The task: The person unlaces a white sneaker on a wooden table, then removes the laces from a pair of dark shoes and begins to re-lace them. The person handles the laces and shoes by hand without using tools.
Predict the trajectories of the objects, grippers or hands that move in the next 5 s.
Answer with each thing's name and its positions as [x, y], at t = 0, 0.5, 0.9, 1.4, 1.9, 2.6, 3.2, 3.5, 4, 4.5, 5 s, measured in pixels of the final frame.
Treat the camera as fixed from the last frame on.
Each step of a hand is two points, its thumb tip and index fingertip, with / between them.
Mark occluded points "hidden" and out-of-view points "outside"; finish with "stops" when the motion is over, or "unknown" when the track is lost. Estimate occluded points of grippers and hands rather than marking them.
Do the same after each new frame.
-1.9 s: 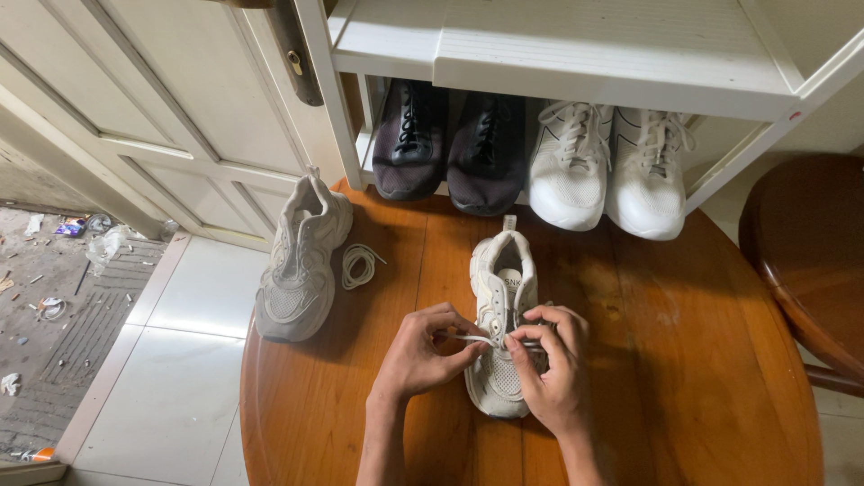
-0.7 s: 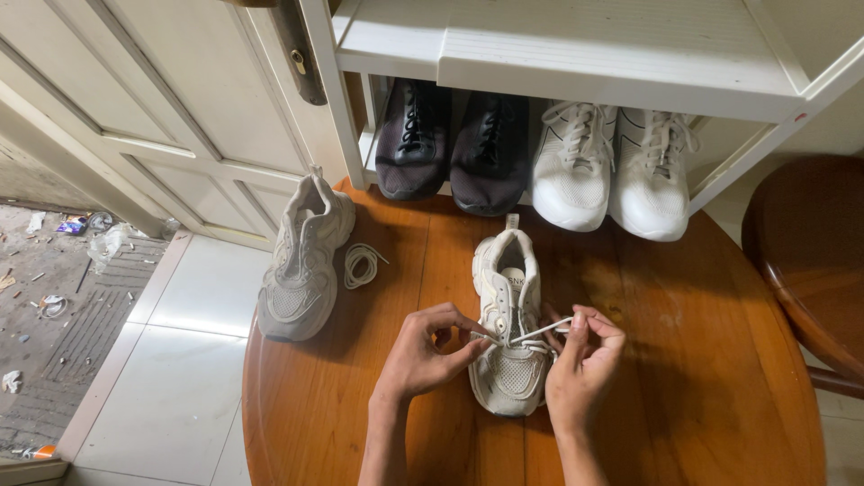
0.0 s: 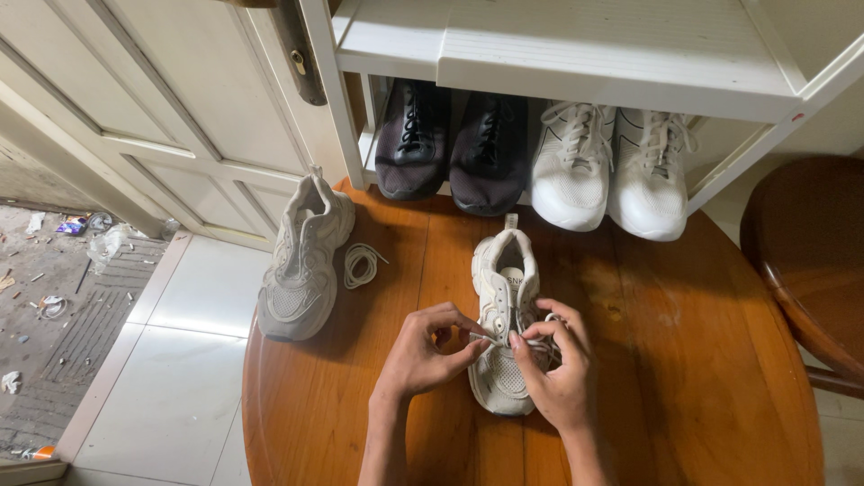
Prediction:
off-white mesh sneaker: [506, 324] [506, 324] [506, 324] [506, 324] [506, 324] [506, 324] [506, 324] [506, 324] [485, 320] stops
white shoelace: [513, 343] [516, 342] [521, 340] [519, 340] [521, 338] [557, 345] [547, 347] [542, 337] [512, 320] [503, 324] [485, 323]
left hand: [487, 347]/[482, 335] [483, 344]/[481, 336] [484, 333]/[480, 329] [482, 336]/[481, 331] [490, 344]/[485, 340] [526, 365]/[526, 345] [487, 326]/[479, 349] [471, 312]/[468, 341] [432, 293]/[442, 319] [422, 290]/[430, 260] [481, 342]/[472, 295]
right hand: [515, 339]/[529, 337] [534, 337]/[534, 338] [530, 342]/[536, 325] [536, 334]/[537, 334] [564, 322]/[562, 317] [619, 316]/[625, 318] [623, 320]/[637, 317] [624, 324]/[630, 317] [534, 336]/[541, 323] [539, 342]/[537, 337] [507, 355]/[510, 347]

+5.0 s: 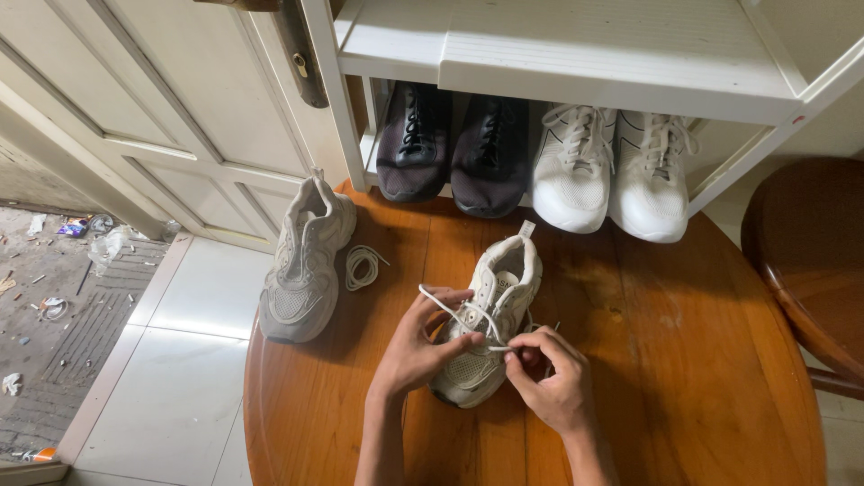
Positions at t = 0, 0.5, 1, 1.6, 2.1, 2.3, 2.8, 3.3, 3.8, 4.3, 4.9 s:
off-white mesh sneaker: [489, 321] [488, 322] [491, 325] [502, 328] [504, 328] stops
white shoelace: [486, 324] [496, 336] [498, 336] [502, 330] [506, 329] [509, 329] [512, 334] [512, 336] [511, 332] [508, 331] [501, 334]
left hand: [482, 343]/[473, 296] [475, 340]/[467, 328] [462, 315]/[463, 307] [497, 356]/[479, 330] [508, 349]/[504, 331] [509, 348]/[499, 334] [488, 324]/[484, 319] [511, 355]/[495, 341] [496, 341]/[498, 334] [480, 315]/[478, 318] [506, 355]/[501, 335]
right hand: [509, 356]/[512, 348] [546, 336]/[552, 306] [544, 336]/[547, 316] [560, 330]/[559, 305] [570, 326]/[579, 295] [593, 326]/[594, 295] [610, 325]/[606, 303] [597, 325]/[594, 304] stops

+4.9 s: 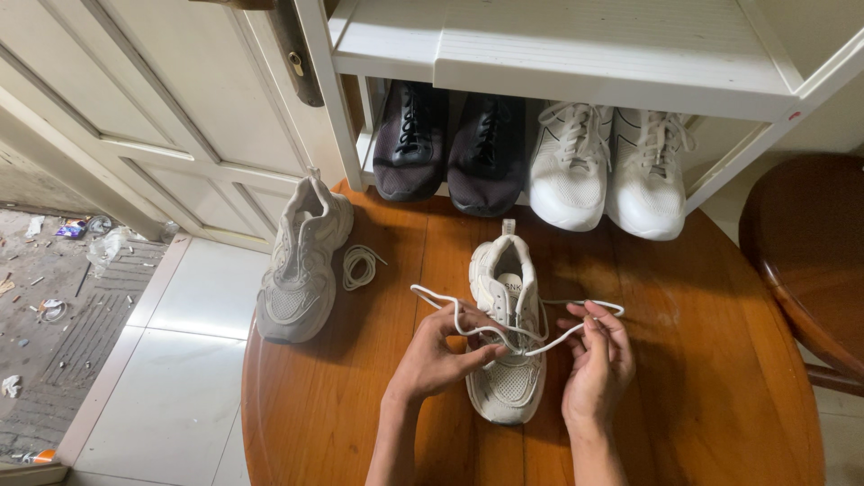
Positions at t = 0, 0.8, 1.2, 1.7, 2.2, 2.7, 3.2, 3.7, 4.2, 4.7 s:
white shoelace: [499, 333] [502, 332] [497, 330] [485, 331] [481, 338] [478, 317] [474, 313] [457, 353] [465, 350] [454, 335]
left hand: [504, 355]/[499, 334] [495, 333]/[494, 327] [475, 314]/[474, 314] [504, 356]/[500, 334] [518, 364]/[517, 339] [495, 330]/[495, 325] [508, 334]/[500, 316] [519, 367]/[507, 343] [506, 336]/[497, 329] [478, 311]/[474, 308]

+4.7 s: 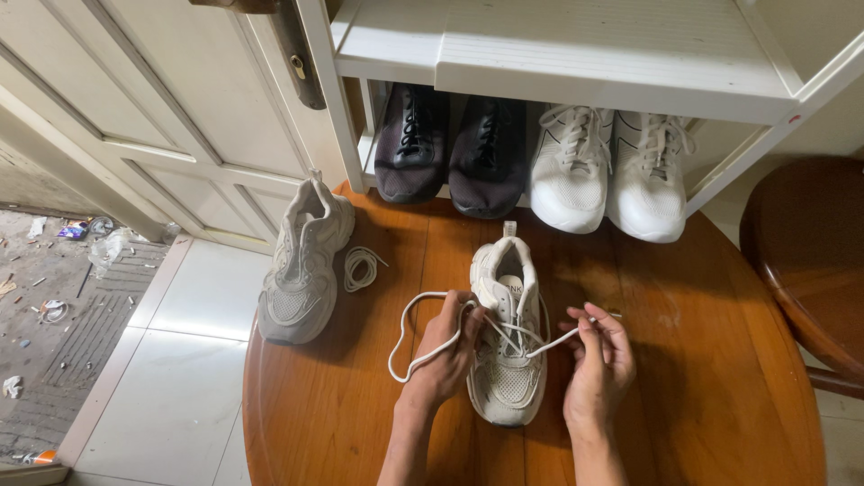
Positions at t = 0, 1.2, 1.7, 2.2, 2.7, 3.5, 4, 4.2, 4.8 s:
white shoelace: [455, 336] [449, 332] [440, 332] [437, 325] [447, 305] [448, 306] [443, 301] [435, 300] [448, 305]
left hand: [479, 312]/[476, 309] [486, 323]/[485, 324] [511, 361]/[501, 339] [504, 345]/[500, 336] [484, 322]/[485, 321] [504, 344]/[503, 337] [481, 318]/[483, 320] [469, 309]/[474, 313] [424, 292]/[436, 297]
right hand: [586, 324]/[588, 308] [586, 324]/[587, 308] [584, 325]/[587, 310] [589, 327]/[563, 318] [590, 326]/[545, 325] stops

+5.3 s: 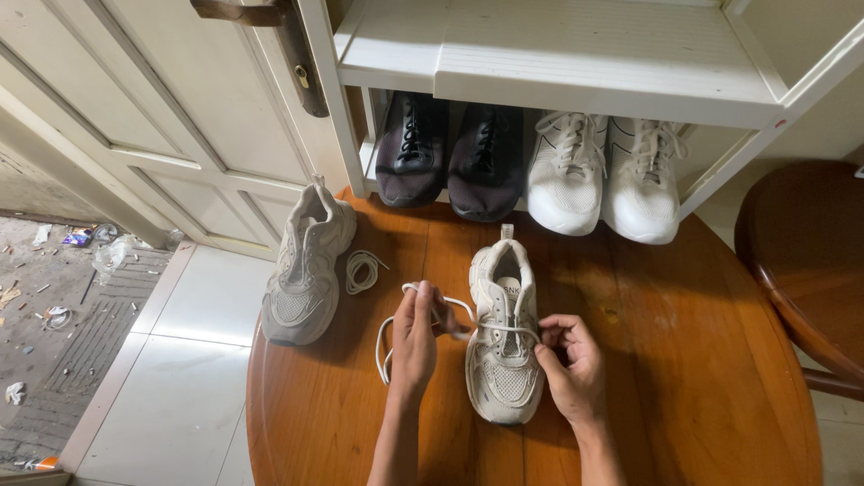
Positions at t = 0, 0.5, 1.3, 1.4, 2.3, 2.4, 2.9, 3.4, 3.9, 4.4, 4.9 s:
white shoelace: [464, 315] [543, 347] [572, 399] [571, 396] [520, 384] [533, 385] [574, 386] [542, 382] [511, 349] [529, 370] [506, 324]
left hand: [421, 289]/[441, 305] [416, 289]/[436, 291] [500, 361]/[513, 382] [531, 371]/[547, 394] [513, 336]/[532, 292] [518, 339]/[534, 322] [560, 407]/[581, 446] [544, 382]/[532, 386] [473, 312]/[527, 313] [515, 364]/[525, 362] [473, 302]/[514, 279]
right hand: [536, 349]/[540, 327] [686, 348]/[695, 343] [705, 348]/[716, 333] [607, 359]/[604, 314] [514, 417]/[502, 411] [529, 406]/[522, 412] [599, 346]/[578, 365] [542, 420]/[553, 436] [554, 362]/[522, 348] [550, 385]/[546, 410] [524, 383]/[496, 389]

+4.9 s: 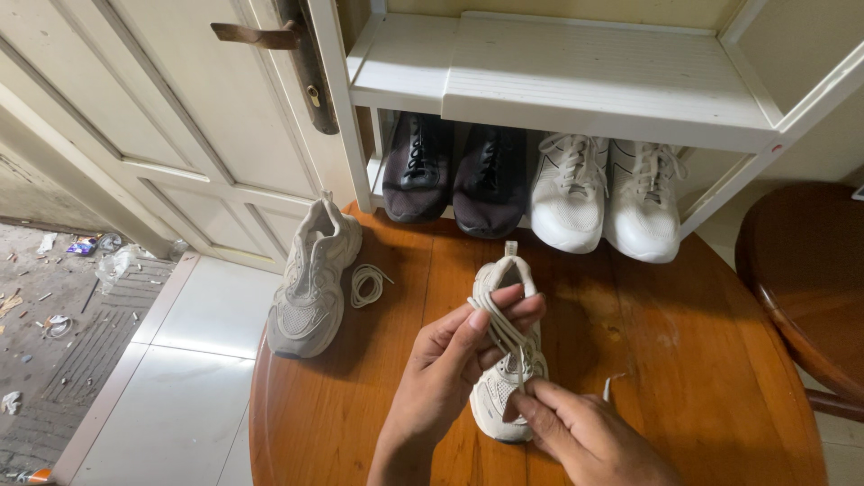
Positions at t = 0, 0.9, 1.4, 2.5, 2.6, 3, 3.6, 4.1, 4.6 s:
white shoelace: [506, 335] [474, 330] [518, 389] [535, 378] [540, 382] [535, 391] [532, 387] [542, 416] [524, 419]
left hand: [475, 312]/[514, 291] [439, 323]/[481, 304] [513, 399]/[521, 422] [535, 381]/[528, 400] [529, 387]/[523, 418] [523, 388]/[545, 421] [516, 380]/[538, 417] [528, 414]/[551, 440] [519, 402]/[532, 404]
right hand: [524, 393]/[497, 400] [531, 400]/[500, 400] [573, 398]/[565, 403] [557, 401]/[560, 386] [566, 401]/[567, 385] [568, 397]/[557, 393] [565, 418]/[558, 404] [571, 450]/[572, 420] [562, 444]/[574, 425]

